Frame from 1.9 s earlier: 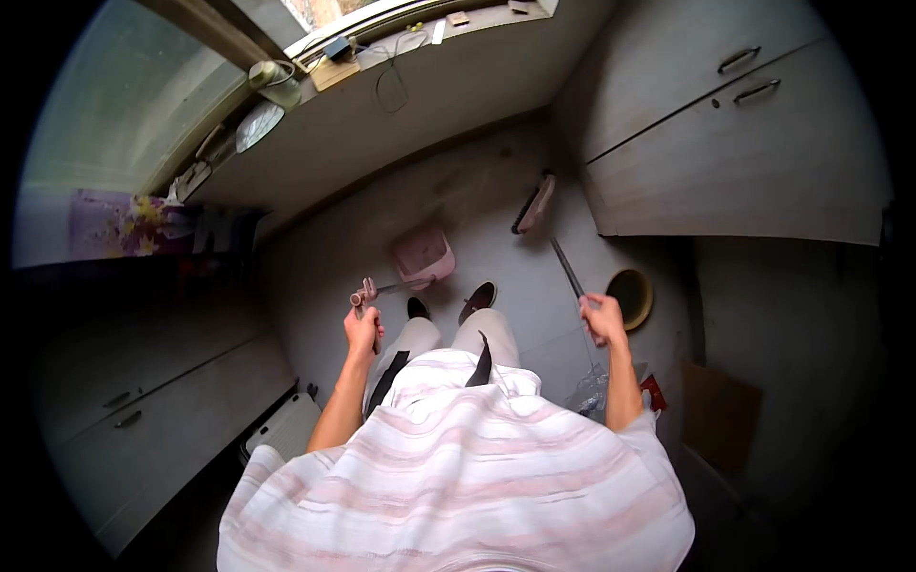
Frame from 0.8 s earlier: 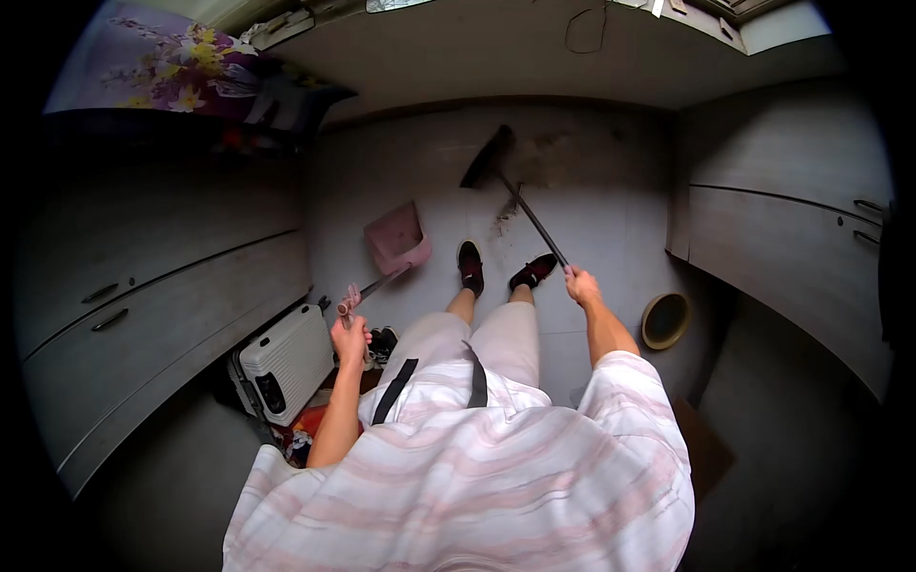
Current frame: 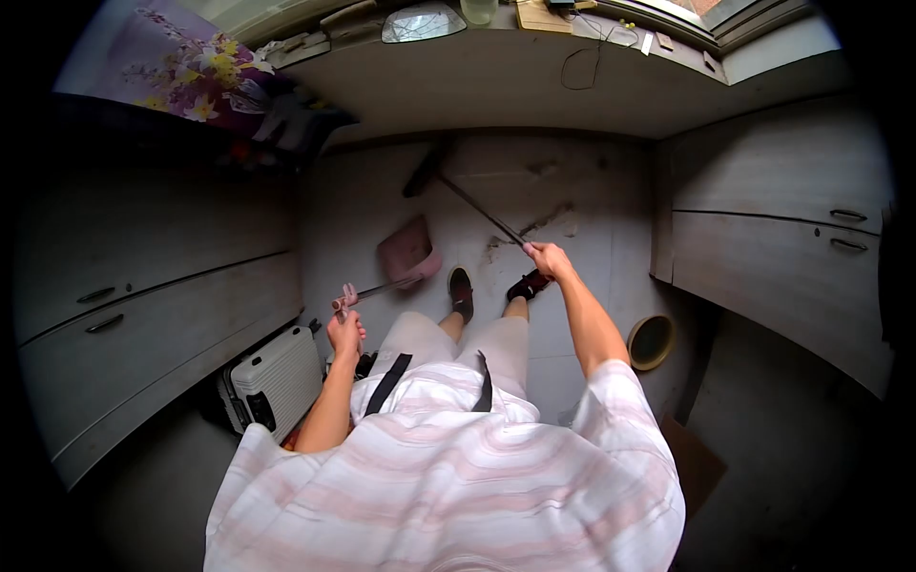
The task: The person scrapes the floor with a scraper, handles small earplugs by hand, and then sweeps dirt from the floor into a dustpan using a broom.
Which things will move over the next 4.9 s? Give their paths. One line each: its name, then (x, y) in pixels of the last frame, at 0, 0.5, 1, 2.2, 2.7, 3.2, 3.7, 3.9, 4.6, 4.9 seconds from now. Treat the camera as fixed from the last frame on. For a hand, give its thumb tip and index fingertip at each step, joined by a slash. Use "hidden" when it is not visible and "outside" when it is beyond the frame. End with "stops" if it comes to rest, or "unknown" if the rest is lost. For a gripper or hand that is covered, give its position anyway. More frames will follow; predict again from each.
long-handled pink broom: (429, 169) (536, 164) (540, 145) (571, 149) (629, 153) (624, 158) (616, 142) (608, 157) (567, 173) (497, 160)
long-handled pink dustpan: (409, 253) (422, 238) (463, 231) (551, 216) (538, 221) (548, 219) (547, 216) (541, 219) (493, 236) (474, 237)
left hand: (356, 314)/(355, 316) (376, 315)/(374, 316) (403, 299)/(401, 302) (489, 289)/(484, 290) (488, 294)/(483, 295) (498, 291)/(493, 291) (499, 293)/(494, 294) (498, 296)/(494, 297) (460, 310)/(457, 310) (435, 316)/(433, 317)
right hand: (530, 247)/(532, 249) (594, 259)/(595, 262) (608, 239)/(605, 241) (631, 229)/(628, 232) (663, 243)/(657, 245) (656, 257)/(650, 261) (650, 250)/(643, 252) (638, 239)/(631, 244) (599, 279)/(596, 285) (575, 255)/(576, 256)

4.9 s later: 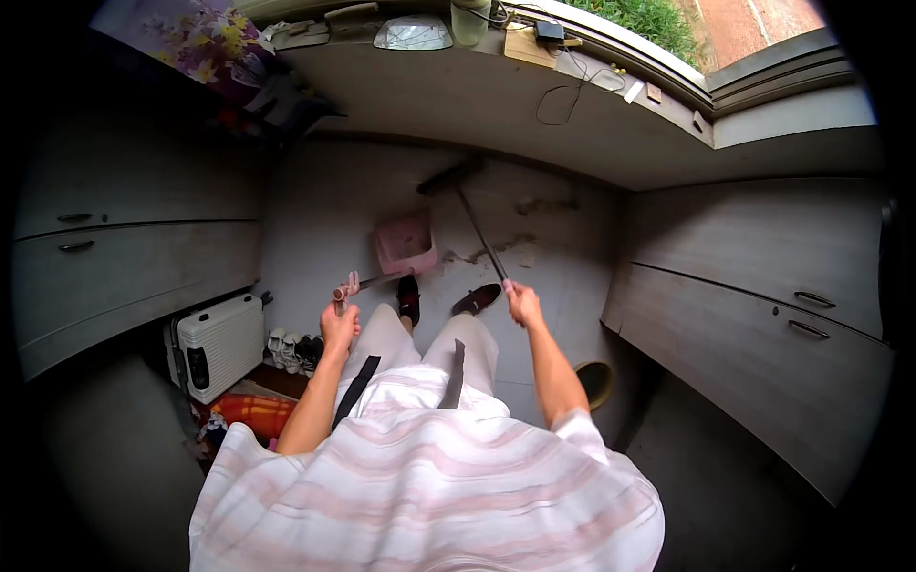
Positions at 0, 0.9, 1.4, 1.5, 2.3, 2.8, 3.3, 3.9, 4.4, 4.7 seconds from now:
long-handled pink broom: (452, 177) (460, 173) (554, 195) (553, 179) (567, 193) (611, 218) (591, 197) (543, 177) (566, 186) (594, 196)
long-handled pink dustpan: (406, 245) (383, 246) (428, 243) (448, 241) (488, 247) (490, 247) (524, 234) (513, 230) (495, 229) (505, 230)
left hand: (354, 309)/(352, 310) (330, 304)/(328, 304) (362, 301)/(359, 300) (374, 299)/(371, 299) (408, 295)/(404, 294) (428, 285)/(426, 284) (450, 284)/(447, 284) (447, 284)/(444, 281) stops
right hand: (506, 283)/(509, 285) (524, 271)/(528, 273) (575, 295)/(571, 303) (571, 287)/(566, 292) (575, 299)/(570, 307) (605, 319)/(600, 319) (589, 301)/(581, 310) (585, 287)/(584, 289) (607, 284)/(603, 288) (612, 289)/(609, 288)

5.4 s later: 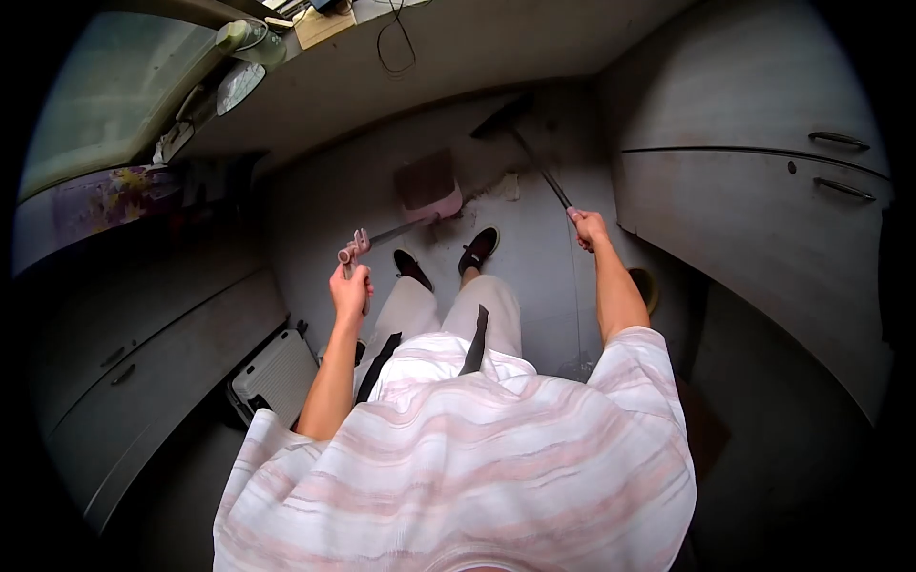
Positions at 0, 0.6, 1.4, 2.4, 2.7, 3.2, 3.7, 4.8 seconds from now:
long-handled pink broom: (504, 119) (537, 122) (519, 116) (558, 103) (548, 93) (559, 101) (553, 89) (584, 97)
long-handled pink dustpan: (428, 187) (430, 196) (434, 181) (441, 177) (431, 172) (421, 169) (426, 175) (516, 155)
left hand: (365, 269)/(363, 270) (370, 271)/(369, 270) (378, 259)/(376, 260) (390, 255)/(387, 254) (382, 255)/(380, 254) (376, 255)/(375, 251) (381, 255)/(379, 254) (437, 222)/(435, 220)
right hand: (571, 209)/(571, 212) (577, 221)/(577, 223) (561, 220)/(561, 222) (588, 189)/(584, 201) (594, 182)/(592, 197) (598, 186)/(595, 201) (607, 183)/(604, 196) (617, 191)/(613, 204)

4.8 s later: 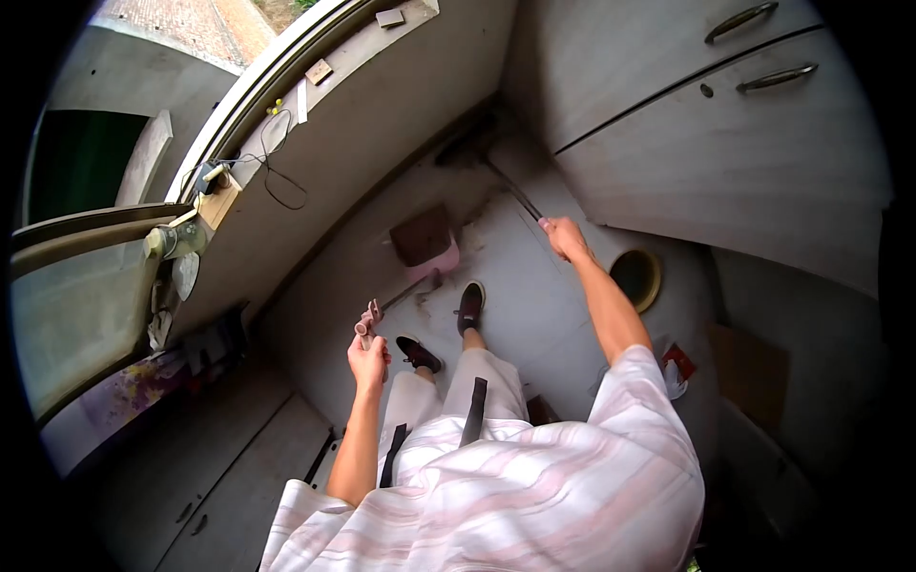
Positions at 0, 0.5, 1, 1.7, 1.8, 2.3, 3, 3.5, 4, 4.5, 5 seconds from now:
long-handled pink broom: (469, 143) (466, 129) (465, 127) (443, 134) (451, 137) (457, 148) (450, 138) (473, 232) (411, 248) (419, 338) (445, 383)
long-handled pink dustpan: (425, 243) (410, 244) (383, 251) (375, 261) (374, 264) (365, 283) (368, 288) (358, 321) (329, 379) (325, 444) (340, 453)
left hand: (381, 339)/(379, 338) (377, 340)/(376, 337) (365, 344)/(363, 341) (362, 353)/(361, 348) (363, 355)/(361, 351) (363, 367)/(361, 361) (362, 376)/(361, 373) (349, 400)/(348, 398) (336, 451)/(335, 448) (338, 477)/(338, 476) (353, 489)/(354, 488)
right hand: (544, 218)/(548, 231) (550, 207)/(551, 215) (549, 198)/(550, 214) (542, 199)/(543, 207) (544, 204)/(543, 214) (554, 210)/(554, 222) (543, 208)/(547, 223) (558, 306)/(556, 315) (481, 316)/(489, 331) (484, 440)/(487, 446) (482, 415)/(484, 424)

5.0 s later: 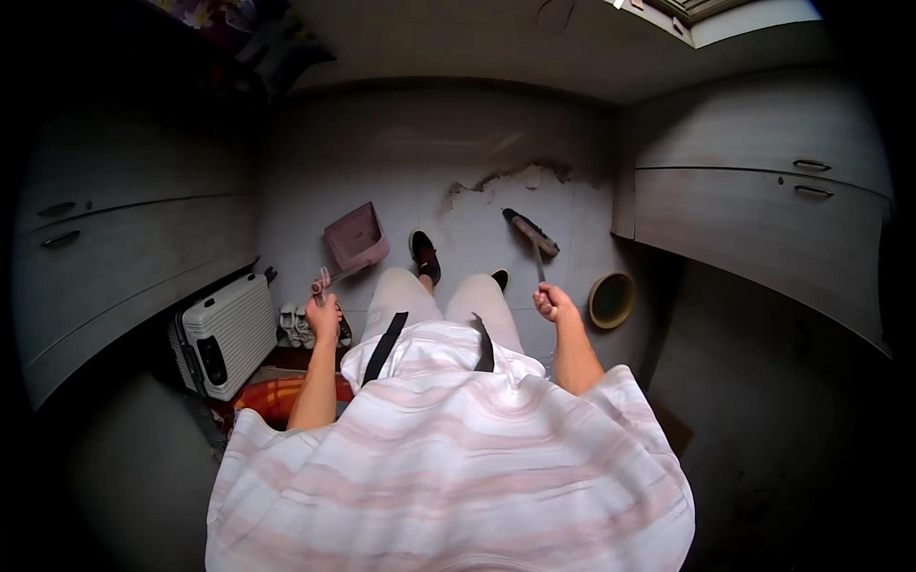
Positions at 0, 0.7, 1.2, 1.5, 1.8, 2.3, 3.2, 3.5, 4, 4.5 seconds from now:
long-handled pink broom: (531, 233) (554, 255) (408, 243) (393, 237) (459, 268) (491, 308) (309, 290) (405, 275) (406, 322) (428, 304)
long-handled pink dustpan: (355, 239) (420, 290) (456, 342) (458, 346) (454, 373) (413, 422) (387, 386) (397, 397) (424, 413) (470, 391)
left hand: (331, 296)/(330, 298) (401, 376)/(400, 378) (470, 418)/(468, 419) (479, 431)/(476, 430) (472, 438)/(469, 436) (442, 454)/(441, 454) (426, 459)/(424, 459) (436, 454)/(434, 454) (456, 454)/(457, 454) (514, 449)/(513, 450)
right hand: (539, 285)/(540, 293) (564, 314)/(566, 317) (455, 294)/(458, 298) (463, 274)/(462, 275) (546, 313)/(554, 324) (567, 344)/(576, 353) (380, 307)/(377, 304) (509, 317)/(509, 312) (517, 344)/(515, 336) (536, 305)/(534, 298)

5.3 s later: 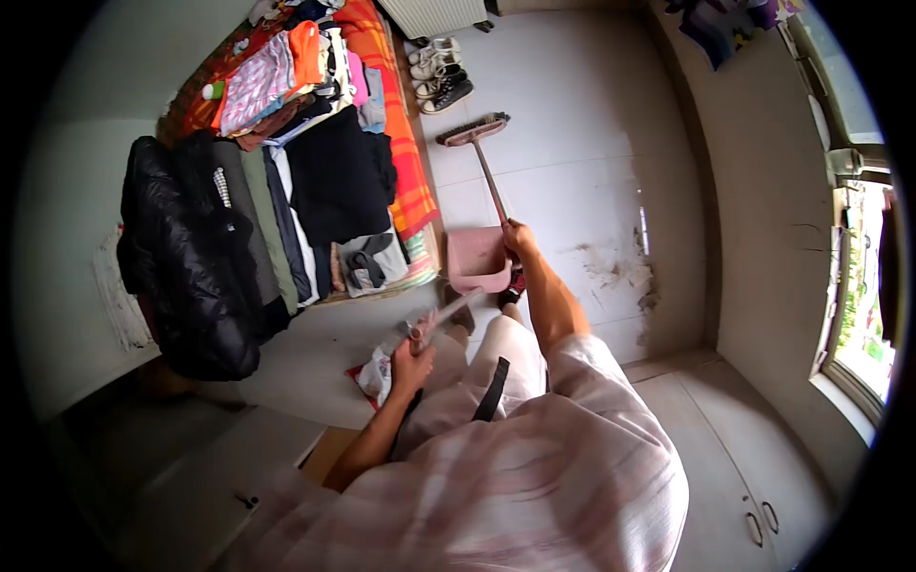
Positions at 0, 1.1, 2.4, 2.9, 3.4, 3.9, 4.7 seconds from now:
long-handled pink broom: (474, 130) (445, 181) (507, 219) (471, 229) (583, 261) (541, 211) (439, 113)
long-handled pink dustpan: (478, 259) (469, 301) (468, 313) (479, 312) (484, 301) (508, 288) (465, 208)
left hand: (429, 347)/(426, 342) (438, 380)/(433, 368) (437, 390)/(433, 383) (435, 383)/(433, 381) (436, 375)/(433, 374) (435, 357)/(431, 355) (424, 271)/(421, 268)
right hand: (506, 226)/(507, 224) (487, 277)/(489, 275) (569, 321)/(569, 319) (538, 323)/(538, 319) (618, 381)/(618, 374) (587, 330)/(587, 323) (510, 223)/(511, 218)

